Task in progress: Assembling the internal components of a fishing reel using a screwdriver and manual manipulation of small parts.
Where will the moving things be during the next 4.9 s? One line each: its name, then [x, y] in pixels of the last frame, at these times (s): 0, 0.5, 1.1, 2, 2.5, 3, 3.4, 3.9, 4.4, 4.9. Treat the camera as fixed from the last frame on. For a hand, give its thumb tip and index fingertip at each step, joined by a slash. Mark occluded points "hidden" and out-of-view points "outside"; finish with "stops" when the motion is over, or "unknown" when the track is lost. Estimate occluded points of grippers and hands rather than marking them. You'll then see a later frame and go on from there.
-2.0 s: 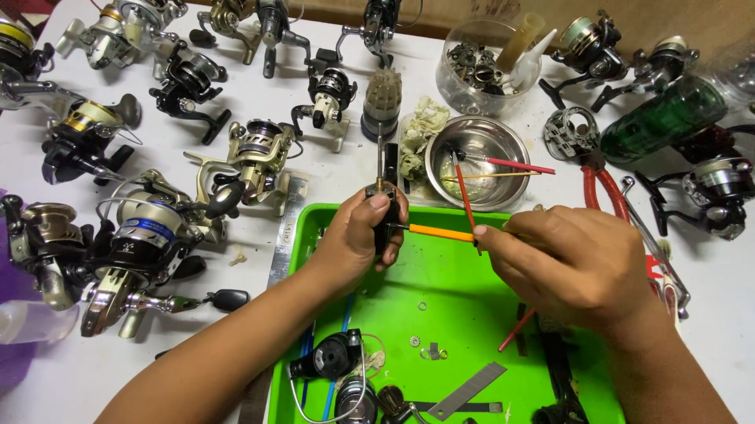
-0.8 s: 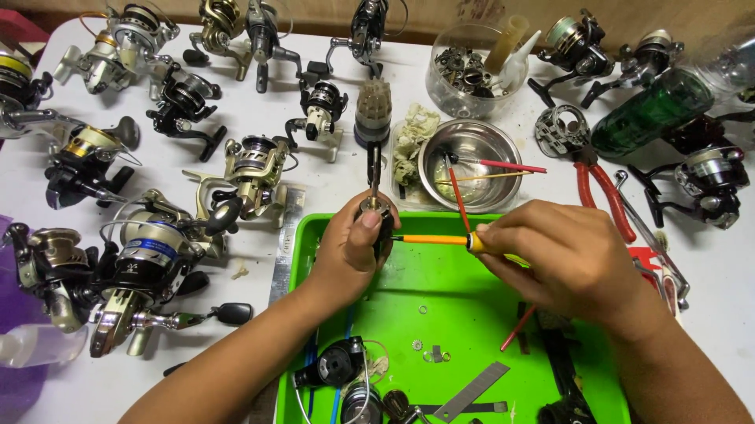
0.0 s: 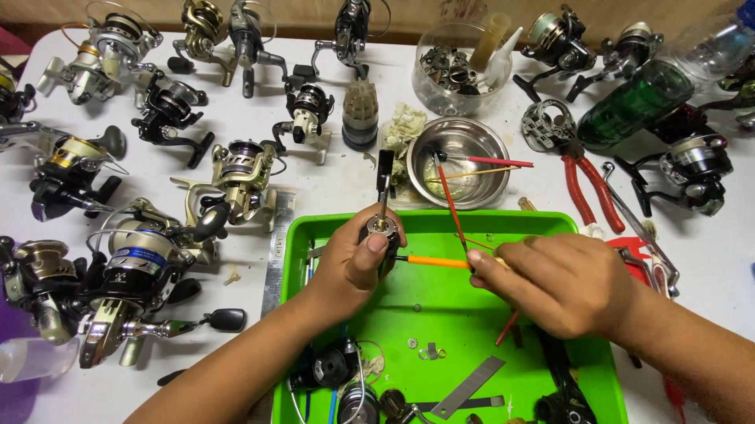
right hand: [477, 279]/[476, 259] [478, 276]/[483, 252] [482, 288]/[489, 267] [493, 266]/[489, 250] [483, 284]/[469, 265] [481, 282]/[480, 263] [483, 279]/[457, 264] [492, 299]/[477, 278] [487, 286]/[477, 263] [488, 275]/[457, 267]

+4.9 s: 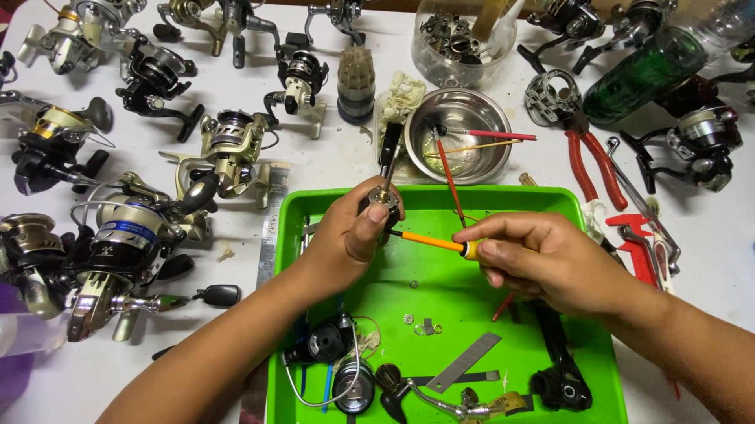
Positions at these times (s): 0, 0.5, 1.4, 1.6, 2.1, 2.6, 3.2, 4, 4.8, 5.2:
black fishing reel body: [381, 208] [383, 208] [379, 208] [384, 210] [382, 207] [383, 210] [371, 209] [366, 201] [355, 206] [359, 202]
orange and yellow screwdriver: [467, 249] [468, 253] [463, 250] [469, 257] [473, 255] [468, 253] [456, 248] [452, 238] [434, 246] [442, 241]
left hand: [383, 203]/[397, 218] [379, 202]/[399, 220] [377, 198]/[394, 219] [384, 204]/[398, 222] [379, 199]/[399, 223] [382, 205]/[398, 222] [353, 168]/[392, 213] [345, 162]/[399, 194] [329, 169]/[371, 203] [346, 177]/[384, 182]
right hand: [484, 249]/[453, 241] [485, 273]/[463, 260] [478, 266]/[459, 247] [478, 252]/[450, 248] [481, 286]/[460, 264] [483, 263]/[462, 226] [483, 270]/[454, 252] [456, 255]/[440, 232] [435, 264]/[413, 241] [459, 262]/[427, 235]

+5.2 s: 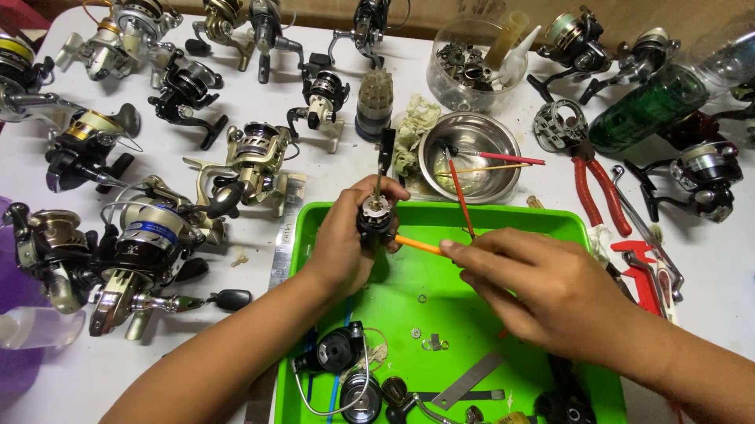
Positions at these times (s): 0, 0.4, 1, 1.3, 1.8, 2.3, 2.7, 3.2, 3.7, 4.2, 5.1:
black fishing reel body: [376, 216] [364, 221] [365, 216] [362, 211] [361, 211] [361, 211] [362, 213] [361, 212] [361, 212] [361, 216] [354, 221]
orange and yellow screwdriver: [458, 256] [442, 257] [443, 250] [457, 256] [445, 255] [440, 259] [442, 258] [442, 260] [441, 259] [430, 265] [422, 272]
left hand: [365, 191]/[401, 198] [352, 188]/[376, 215] [354, 183]/[376, 212] [349, 173]/[375, 204] [348, 174]/[372, 204] [349, 174]/[371, 205] [352, 175]/[374, 206] [352, 176]/[372, 205] [352, 176]/[371, 206] [350, 180]/[372, 210] [338, 184]/[368, 221]
right hand: [474, 277]/[444, 249] [456, 270]/[428, 256] [453, 269]/[434, 248] [468, 269]/[455, 258] [454, 268]/[442, 256] [443, 267]/[433, 262] [454, 267]/[434, 259] [452, 271]/[433, 267] [450, 271]/[434, 255] [443, 277]/[419, 264] [429, 295]/[405, 270]

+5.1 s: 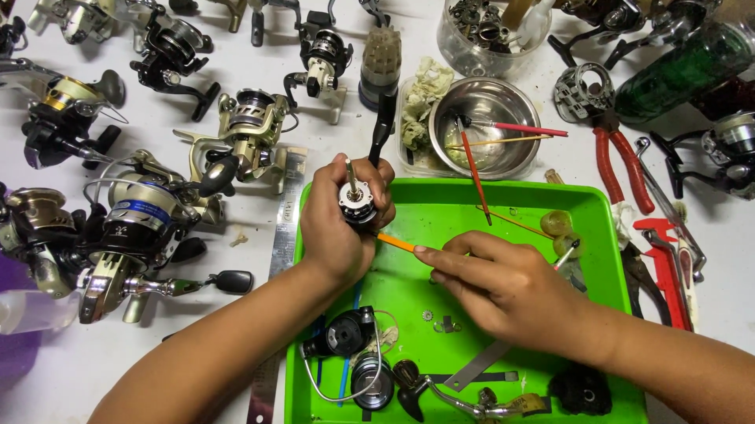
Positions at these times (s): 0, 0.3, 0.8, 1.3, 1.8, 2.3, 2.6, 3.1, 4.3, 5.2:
black fishing reel body: [360, 200] [360, 203] [372, 197] [380, 211] [379, 216] [379, 218] [379, 217] [378, 218] [419, 185] [407, 199]
orange and yellow screwdriver: [434, 256] [435, 258] [472, 259] [503, 229] [491, 233] [488, 234] [481, 239] [477, 238] [495, 174] [531, 219]
left hand: [341, 159]/[375, 200] [342, 163]/[372, 200] [369, 160]/[394, 133] [381, 187]/[404, 121] [381, 189]/[404, 115] [384, 188]/[406, 114] [376, 181]/[403, 116] [377, 183]/[404, 118] [427, 192]/[418, 123] [438, 198]/[436, 165]
right hand: [441, 279]/[415, 253] [438, 279]/[413, 254] [479, 279]/[457, 253] [506, 244]/[497, 230] [498, 248]/[486, 234] [495, 251]/[480, 237] [487, 257]/[467, 237] [485, 258]/[466, 238] [451, 202]/[476, 180] [543, 255]/[531, 219]

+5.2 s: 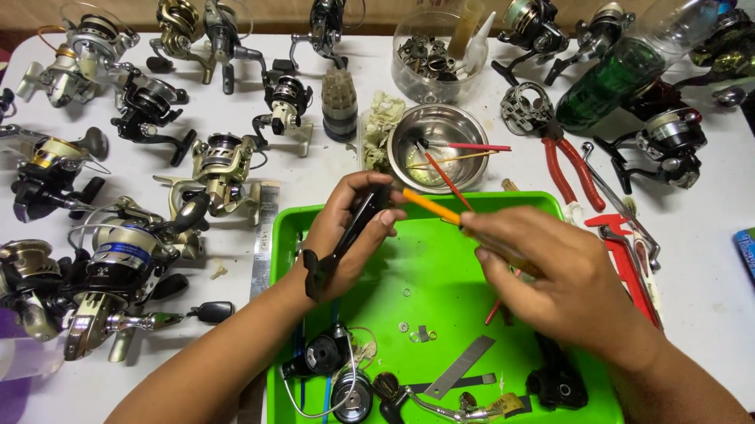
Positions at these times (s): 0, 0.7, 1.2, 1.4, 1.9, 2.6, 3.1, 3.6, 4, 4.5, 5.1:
black fishing reel body: [363, 217] [363, 224] [364, 226] [368, 230] [371, 237] [346, 207] [379, 214] [371, 206] [392, 208] [409, 210] [397, 259]
orange and yellow screwdriver: [467, 224] [457, 242] [455, 243] [455, 247] [456, 250] [586, 232] [635, 282] [623, 270] stops
left hand: [389, 213]/[388, 184] [398, 229]/[393, 191] [397, 228]/[393, 194] [401, 237]/[394, 195] [389, 245]/[394, 207] [372, 214]/[348, 150] [401, 234]/[394, 162] [399, 216]/[386, 187] [418, 210]/[411, 194] [423, 228]/[413, 187] [403, 245]/[415, 260]
right hand: [482, 254]/[466, 224] [463, 258]/[460, 232] [460, 258]/[456, 236] [460, 260]/[452, 243] [459, 265]/[454, 247] [606, 268]/[600, 210] [627, 319]/[644, 277] [618, 301]/[635, 268] [569, 279]/[571, 248] [447, 202]/[437, 161] [406, 250]/[374, 243]

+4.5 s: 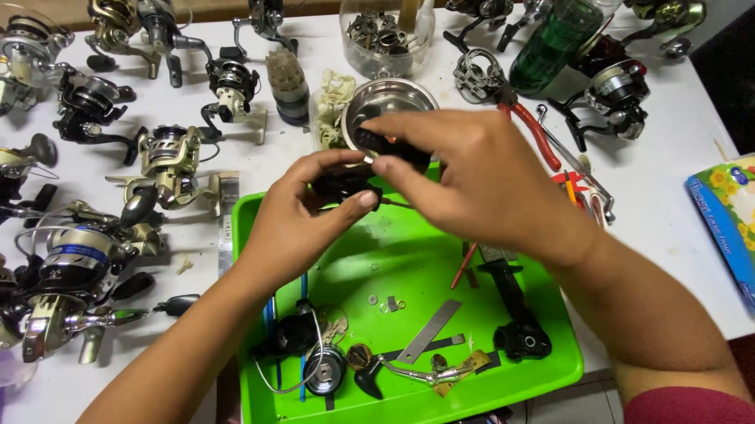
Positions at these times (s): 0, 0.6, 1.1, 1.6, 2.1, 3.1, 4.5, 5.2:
black fishing reel body: [352, 179] [346, 228] [356, 242] [360, 237] stops
left hand: [371, 197]/[361, 159] [359, 217]/[373, 232] [362, 221]/[385, 225] [372, 241]/[376, 216] [369, 244]/[375, 211] [373, 248]/[374, 210] stops
right hand: [380, 164]/[368, 125] [342, 214]/[307, 210] [402, 231]/[389, 209] [393, 229]/[393, 221] [392, 228]/[388, 218] [383, 225]/[394, 224] [381, 221]/[383, 217] [380, 230]/[386, 215]

